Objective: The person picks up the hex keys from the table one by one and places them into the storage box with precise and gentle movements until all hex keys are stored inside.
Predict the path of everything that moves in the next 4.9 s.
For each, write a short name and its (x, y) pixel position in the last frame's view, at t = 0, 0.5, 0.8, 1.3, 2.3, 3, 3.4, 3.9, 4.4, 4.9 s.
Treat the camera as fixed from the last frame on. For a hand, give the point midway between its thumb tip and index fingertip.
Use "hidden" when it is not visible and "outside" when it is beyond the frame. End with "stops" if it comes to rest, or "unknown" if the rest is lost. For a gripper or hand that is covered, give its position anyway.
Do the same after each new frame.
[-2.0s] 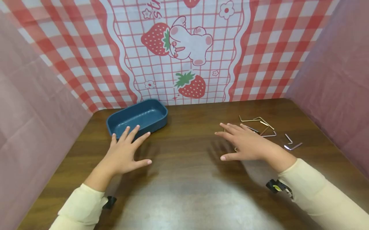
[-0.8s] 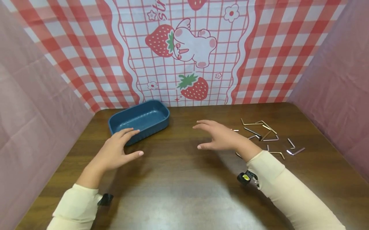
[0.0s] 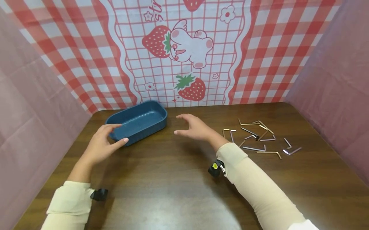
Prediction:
blue plastic storage box: (137, 122) (137, 122) (137, 122) (136, 123) (139, 125) (141, 123) (145, 125) (149, 128) (159, 128) (172, 130)
left hand: (128, 132) (120, 128) (114, 126) (116, 127) (117, 132) (118, 130) (121, 131) (125, 132) (133, 132) (146, 134)
right hand: (179, 124) (173, 118) (172, 117) (170, 112) (169, 117) (176, 118) (180, 123) (185, 125) (195, 127) (208, 131)

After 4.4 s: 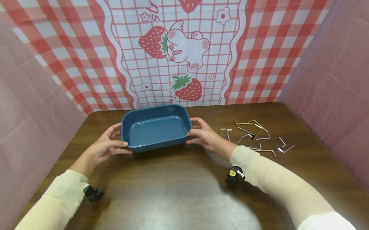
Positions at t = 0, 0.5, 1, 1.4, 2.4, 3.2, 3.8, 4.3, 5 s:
blue plastic storage box: (156, 128) (170, 130) (180, 133) (186, 136) stops
left hand: (130, 133) (143, 135) (154, 136) (159, 138) (158, 140) (153, 141) (154, 138) stops
right hand: (192, 127) (205, 130) (215, 135) (220, 140) (219, 141) (231, 147) (245, 142) (250, 139) (257, 141)

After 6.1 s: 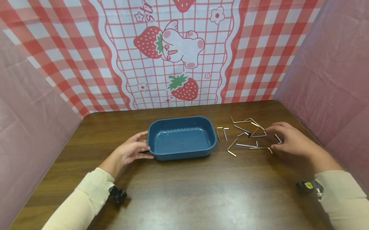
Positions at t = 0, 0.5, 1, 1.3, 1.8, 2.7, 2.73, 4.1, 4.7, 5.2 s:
small silver hex key: (278, 139) (278, 139) (277, 138) (275, 137) (273, 136) hidden hidden (185, 130) (176, 138) (185, 141)
right hand: (271, 139) (277, 140) (279, 136) (279, 137) (277, 136) (245, 128) (243, 128) (192, 129) (182, 135) (185, 135)

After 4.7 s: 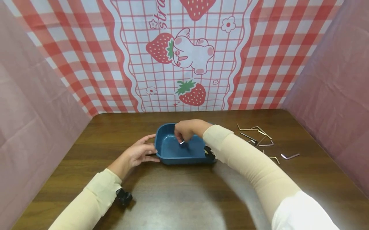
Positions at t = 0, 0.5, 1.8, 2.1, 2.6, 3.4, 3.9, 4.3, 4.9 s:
small silver hex key: (182, 142) (190, 146) stops
long gold hex key: (238, 153) (238, 153) (238, 153) (238, 153) (238, 153) (238, 153) (236, 155) (232, 157) (230, 155)
right hand: (188, 140) (191, 140) (198, 142) (205, 141) (221, 139) (237, 150) (238, 154) stops

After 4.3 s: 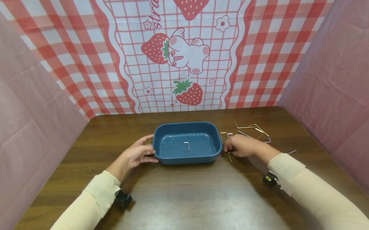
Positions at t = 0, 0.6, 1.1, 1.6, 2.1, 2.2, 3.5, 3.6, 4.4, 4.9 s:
long gold hex key: (230, 155) (228, 153) (231, 149) (242, 147) (238, 141) (237, 139) (207, 132) (203, 133) (194, 138) (194, 134)
right hand: (232, 152) (233, 151) (235, 147) (237, 143) (232, 137) (230, 136) (203, 131) (199, 132) (189, 138) (191, 134)

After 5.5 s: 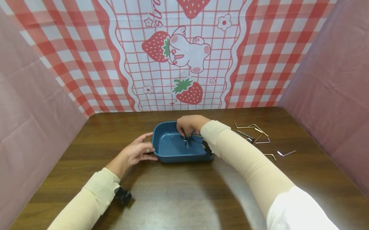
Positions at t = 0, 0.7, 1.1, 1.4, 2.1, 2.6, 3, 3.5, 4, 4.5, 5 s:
medium silver hex key: (288, 153) (288, 153) (288, 153) (288, 153) (288, 153) (288, 153) (288, 153) (288, 153) (283, 155) (281, 153) (279, 150)
right hand: (192, 134) (189, 133) (192, 128) (198, 127) (222, 127) (240, 128) (256, 134) (277, 146) (283, 155) (285, 154) (282, 151)

